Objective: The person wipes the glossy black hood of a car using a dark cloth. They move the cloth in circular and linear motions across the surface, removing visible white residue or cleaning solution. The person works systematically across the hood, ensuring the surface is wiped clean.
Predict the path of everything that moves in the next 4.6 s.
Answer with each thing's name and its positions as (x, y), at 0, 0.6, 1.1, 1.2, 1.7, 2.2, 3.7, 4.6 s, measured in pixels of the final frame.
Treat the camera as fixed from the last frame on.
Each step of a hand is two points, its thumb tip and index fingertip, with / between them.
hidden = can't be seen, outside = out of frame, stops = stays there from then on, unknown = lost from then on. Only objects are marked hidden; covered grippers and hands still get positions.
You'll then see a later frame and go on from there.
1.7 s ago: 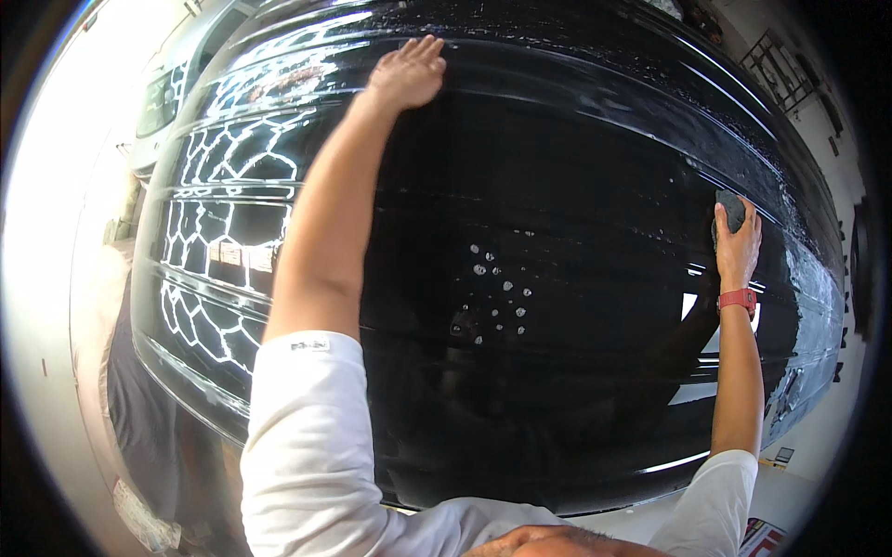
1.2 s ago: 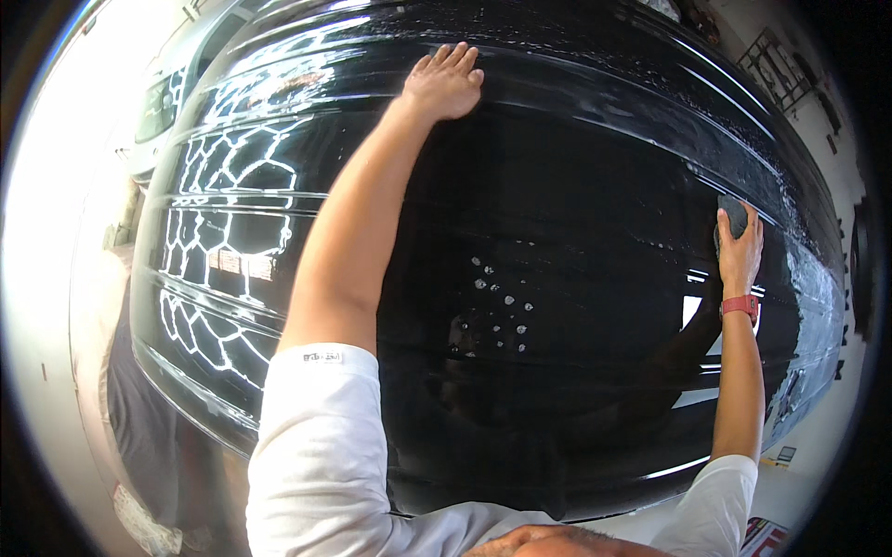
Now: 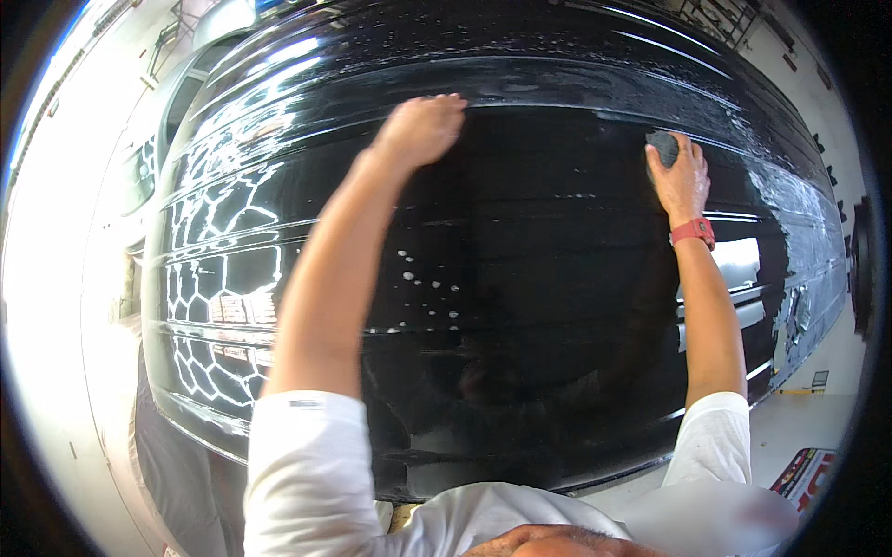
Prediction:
dark gray balled-up cloth: (663, 148) (647, 149) (759, 275) (756, 247) (759, 241) (756, 239) (758, 237) (764, 245)
left hand: (455, 115)/(459, 108) (560, 106)/(558, 102) (611, 114)/(598, 114) (640, 112)/(630, 106) (539, 84)/(534, 71) (432, 78)/(414, 65) (660, 108)/(671, 107) (661, 109)/(661, 92)
right hand: (655, 154)/(677, 140) (647, 161)/(661, 143) (750, 278)/(765, 261) (749, 250)/(763, 235) (753, 240)/(768, 229) (749, 238)/(763, 225) (751, 238)/(765, 224) (756, 244)/(772, 231)

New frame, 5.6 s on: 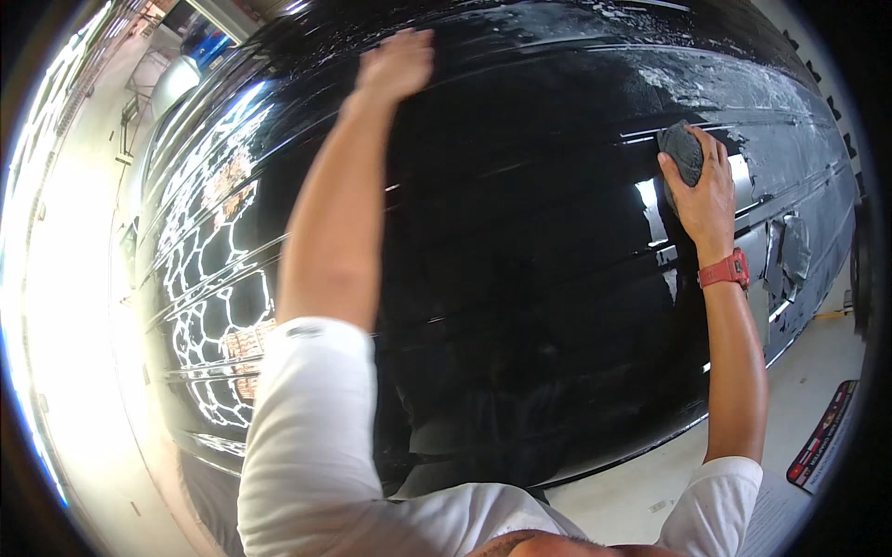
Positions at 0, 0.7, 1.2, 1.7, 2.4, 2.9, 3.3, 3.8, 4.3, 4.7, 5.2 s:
dark gray balled-up cloth: hidden (662, 139) (670, 149) (657, 145) (664, 129) (694, 171) (675, 146) (676, 151) (671, 146) (689, 157) (676, 146)
left hand: (424, 50)/(421, 31) (497, 33)/(506, 21) (519, 43)/(526, 35) (326, 135)/(325, 104) (359, 157)/(361, 127) (314, 205)/(334, 183) (617, 106)/(626, 88) (583, 94)/(587, 66) (370, 133)/(378, 100) (510, 96)/(514, 66) (546, 88)/(537, 57)

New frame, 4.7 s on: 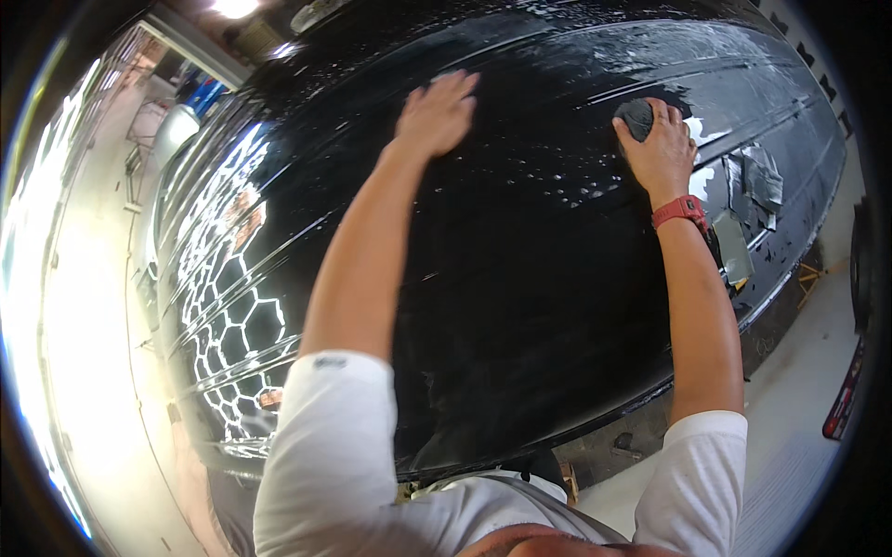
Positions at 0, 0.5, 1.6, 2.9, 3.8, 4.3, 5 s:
dark gray balled-up cloth: (636, 118) (620, 111) (618, 115) (626, 116) (395, 122) (630, 140) (636, 143)
left hand: (468, 99)/(470, 74) (496, 87)/(487, 63) (383, 162)/(399, 131) (276, 216)/(274, 193) (381, 175)/(403, 162) (479, 113)/(497, 95) (477, 103)/(480, 74)
right hand: (621, 121)/(648, 103) (603, 114)/(632, 92) (608, 120)/(635, 100) (606, 115)/(633, 86) (395, 139)/(412, 107) (609, 143)/(641, 122) (619, 144)/(649, 123)

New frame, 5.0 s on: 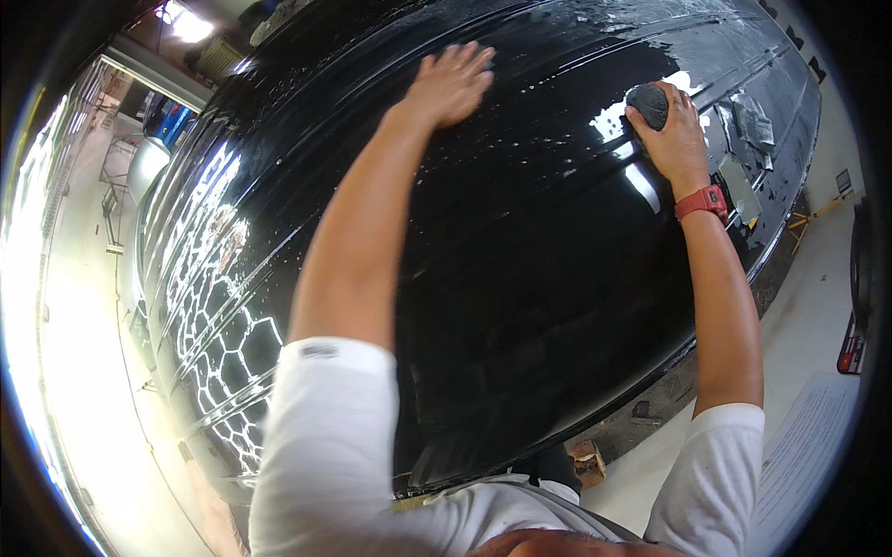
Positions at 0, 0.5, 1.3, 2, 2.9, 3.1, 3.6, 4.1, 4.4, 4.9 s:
dark gray balled-up cloth: (647, 106) (651, 113) (642, 107) (647, 112) (655, 112) (636, 110) (667, 111) (669, 163) (696, 169) (695, 167)
left hand: (487, 78)/(485, 51) (371, 143)/(377, 113) (530, 72)/(544, 53) (530, 47)/(528, 26) (465, 146)/(465, 100) (382, 197)/(379, 158) (391, 225)/(386, 187) (385, 241)/(384, 202) (465, 182)/(469, 143) (390, 236)/(399, 194)
right hand: (632, 107)/(657, 86) (636, 119)/(659, 96) (629, 113)/(652, 89) (631, 117)/(651, 95) (639, 112)/(664, 90) (621, 115)/(639, 96) (651, 112)/(666, 102) (660, 175)/(678, 147) (685, 177)/(704, 150) (683, 173)/(703, 146)

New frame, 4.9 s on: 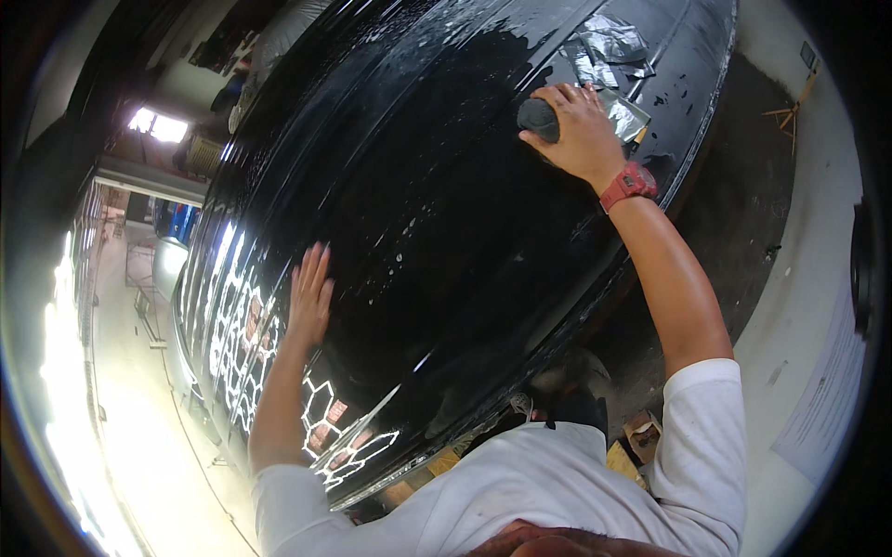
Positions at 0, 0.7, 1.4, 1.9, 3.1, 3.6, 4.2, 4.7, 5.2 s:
left hand: (329, 283)/(325, 252) (352, 279)/(360, 247) (354, 253)/(367, 231) (432, 154)/(452, 137) (478, 85)/(470, 61) (418, 155)/(409, 125) (356, 249)/(355, 220) (313, 275)/(323, 259) (356, 254)/(337, 245)

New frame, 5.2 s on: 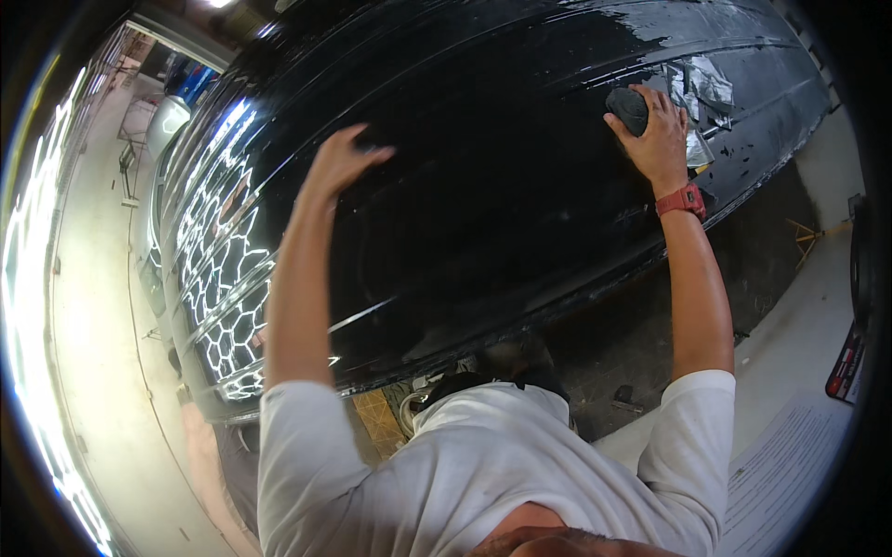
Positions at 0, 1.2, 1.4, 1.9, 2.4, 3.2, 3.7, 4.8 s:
dark gray balled-up cloth: (627, 110) (615, 110) (624, 112) (613, 108) (606, 92) (617, 126) (614, 119) (605, 112)
left hand: (386, 151)/(367, 136) (605, 57)/(571, 25) (559, 77)/(528, 46) (596, 51)/(571, 32) (273, 213)/(262, 206) (375, 158)/(378, 123) (333, 175)/(338, 138) (546, 65)/(558, 45)
right hand: (610, 116)/(633, 88) (598, 119)/(621, 88) (606, 122)/(630, 92) (581, 129)/(612, 73) (593, 99)/(606, 90) (597, 130)/(620, 104) (599, 120)/(618, 99) (599, 109)/(613, 86)

